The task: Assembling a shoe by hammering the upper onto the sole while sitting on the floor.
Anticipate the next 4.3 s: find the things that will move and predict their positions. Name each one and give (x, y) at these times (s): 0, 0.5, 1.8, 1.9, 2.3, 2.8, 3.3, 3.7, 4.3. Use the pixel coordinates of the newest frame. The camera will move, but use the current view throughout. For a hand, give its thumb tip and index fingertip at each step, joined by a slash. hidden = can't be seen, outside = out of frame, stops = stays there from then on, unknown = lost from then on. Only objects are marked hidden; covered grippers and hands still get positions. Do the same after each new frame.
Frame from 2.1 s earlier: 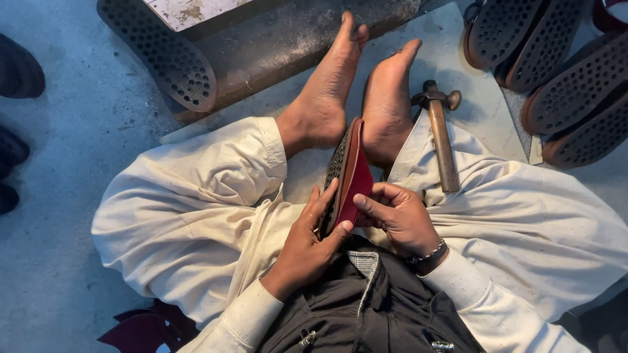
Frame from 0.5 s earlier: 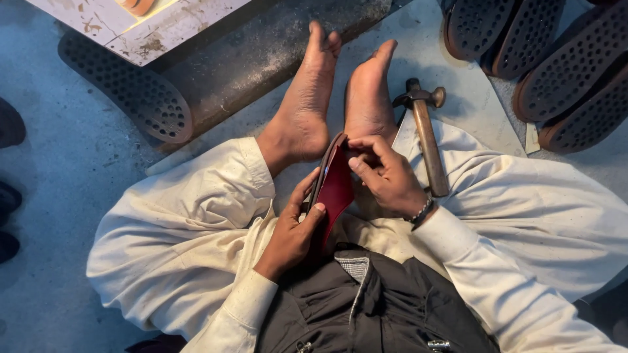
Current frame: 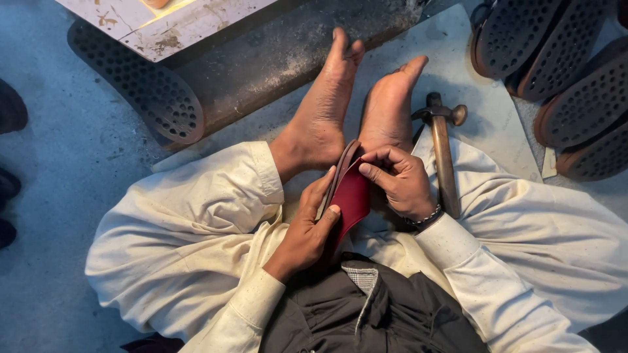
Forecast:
red sandal with flower ornament: (345, 199) (349, 197) (349, 194) (348, 191) (307, 214) (315, 256) (329, 258) (304, 216) (274, 208)
wooden-handled hammer: (442, 149) (442, 149) (442, 149) (442, 149) (442, 120) (311, 207) (328, 169) (276, 254) (286, 280)
left hand: (336, 206)/(334, 167) (348, 183)/(342, 161) (352, 169)/(339, 159) (364, 225)/(335, 163) (302, 222)/(305, 205) (317, 262)/(329, 256) (329, 266)/(339, 241) (310, 239)/(317, 195) (352, 240)/(303, 179)
right hand: (361, 165)/(363, 157) (360, 160)/(362, 154) (351, 156)/(356, 145) (380, 141)/(383, 134) (446, 156)/(442, 134) (336, 245)/(329, 194) (344, 217)/(346, 157) (295, 339)/(295, 242) (307, 287)/(295, 264)

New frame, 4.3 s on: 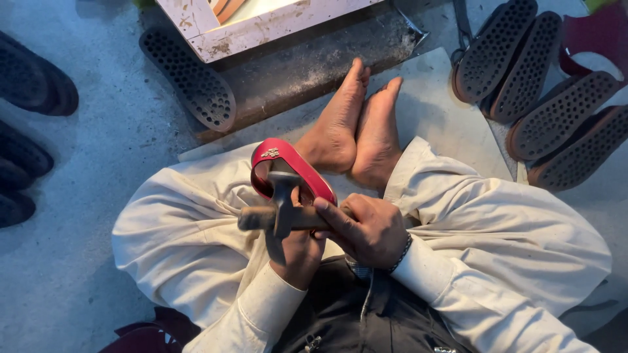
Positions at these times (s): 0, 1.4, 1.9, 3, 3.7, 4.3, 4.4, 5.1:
red sandal with flower ornament: (292, 175) (317, 245) (296, 189) (307, 223) (285, 115) (326, 149) (317, 143) (325, 172)
wooden-handled hammer: (304, 218) (314, 195) (308, 243) (407, 160) (423, 164) (396, 184) (430, 175) (445, 146)
left hand: (359, 198)/(317, 157) (322, 159)/(329, 154) (278, 133)/(278, 127) (352, 165)/(357, 142) (319, 149)/(298, 134) (343, 166)/(324, 144) (336, 164)/(313, 140) (312, 181)/(338, 190)
right hand: (320, 231)/(314, 200) (339, 219)/(327, 172) (325, 261)/(315, 223) (413, 179)/(398, 188) (407, 170)/(404, 178) (380, 189)/(377, 186) (401, 183)/(397, 181) (445, 163)/(453, 136)

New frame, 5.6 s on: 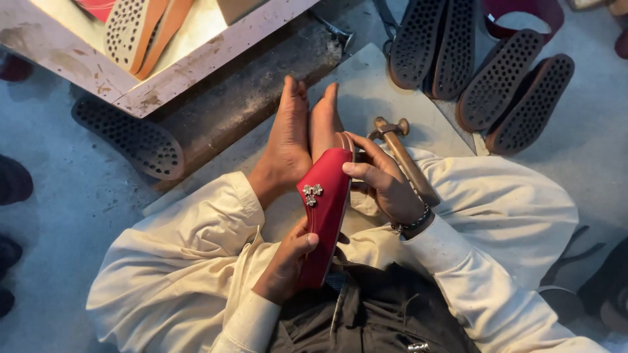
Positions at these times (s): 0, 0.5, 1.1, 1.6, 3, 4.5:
red sandal with flower ornament: (325, 208) (336, 202) (351, 205) (347, 203) (352, 197) (320, 171)
left hand: (318, 237)/(331, 220) (349, 232)/(340, 203) (356, 241)/(349, 211) (357, 239)/(347, 214) (360, 235)/(348, 203) (329, 216)/(310, 202)
right hand: (347, 165)/(338, 134) (367, 175)/(348, 139) (390, 163)/(366, 138) (382, 176)/(356, 143) (384, 158)/(372, 130) (323, 167)/(317, 152)

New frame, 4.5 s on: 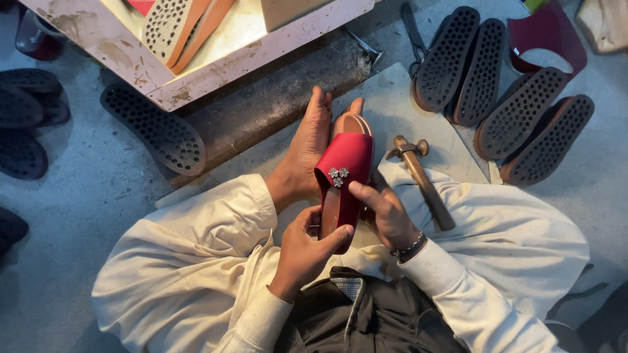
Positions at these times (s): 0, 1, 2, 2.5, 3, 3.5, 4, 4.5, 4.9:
red sandal with flower ornament: (343, 181) (339, 164) (308, 164) (299, 163) (254, 175) (229, 172) (193, 177) (86, 160) hidden
left hand: (349, 227)/(328, 211) (337, 220)/(326, 204) (316, 218)/(308, 208) (315, 216)/(304, 207) (288, 220)/(278, 213) (272, 226)/(263, 217) (237, 224)/(229, 212) (137, 201)/(138, 202) (58, 85)/(59, 68)
right hand: (348, 179)/(342, 162) (338, 200)/(349, 175) (324, 200)/(348, 217) (314, 205)/(343, 225) (287, 212)/(295, 209) (271, 213)/(263, 204) (253, 214)/(247, 193) (187, 215)/(181, 194) (194, 192)/(190, 178)

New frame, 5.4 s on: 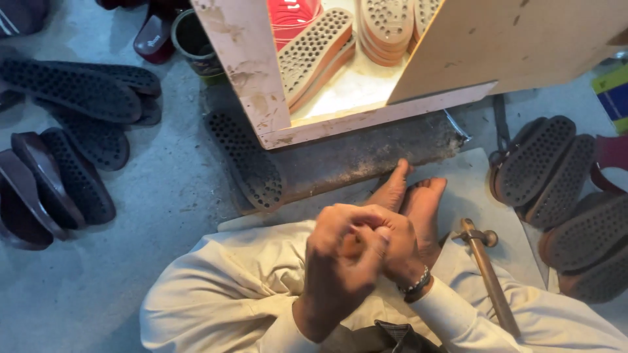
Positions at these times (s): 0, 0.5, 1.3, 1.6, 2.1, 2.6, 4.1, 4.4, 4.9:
red sandal upper: (292, 12) (292, 12) (294, 15) (289, 11) (389, 133) (386, 229) (430, 191) (442, 175) (457, 196)
brown perforated sole: (386, 16) (386, 16) (386, 16) (386, 16) (386, 16) (386, 16) (391, 1) (394, 9) (347, 184)
left hand: (375, 230)/(378, 221) (418, 222)/(415, 216) outside outside (397, 162)/(379, 133) (373, 285)/(370, 253) (389, 18)/(360, 18) (393, 18)/(368, 15) (355, 200)/(330, 166)
right hand: (357, 226)/(351, 225) (359, 192)/(359, 196) (367, 188)/(366, 194) (367, 188)/(366, 194) (371, 189)/(374, 194) (402, 223)/(393, 210) (427, 211)/(421, 211) (439, 198)/(437, 205) (492, 167)/(477, 179)

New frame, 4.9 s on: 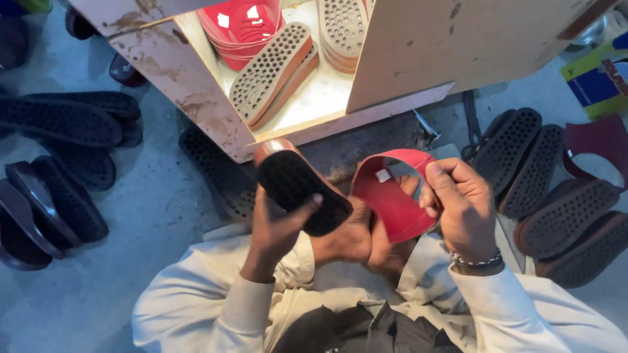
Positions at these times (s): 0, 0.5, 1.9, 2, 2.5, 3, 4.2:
red sandal upper: (394, 194) (520, 229) (424, 213) (423, 213) (422, 213) (419, 216) (403, 299)
brown perforated sole: (302, 188) (397, 213) (407, 227) (407, 228) (407, 226) (406, 226) (387, 289)
left hand: (314, 202)/(290, 171) (404, 228)/(394, 218) (423, 231)/(432, 201) (424, 231)/(433, 201) (418, 229)/(428, 201) (425, 231)/(430, 204) (406, 341)/(404, 323)
right hand: (434, 164)/(422, 176) (553, 236)/(543, 223) (446, 209)/(441, 204) (443, 212)/(439, 206) (432, 217)/(434, 207) (432, 219)/(434, 209) (413, 286)/(421, 301)

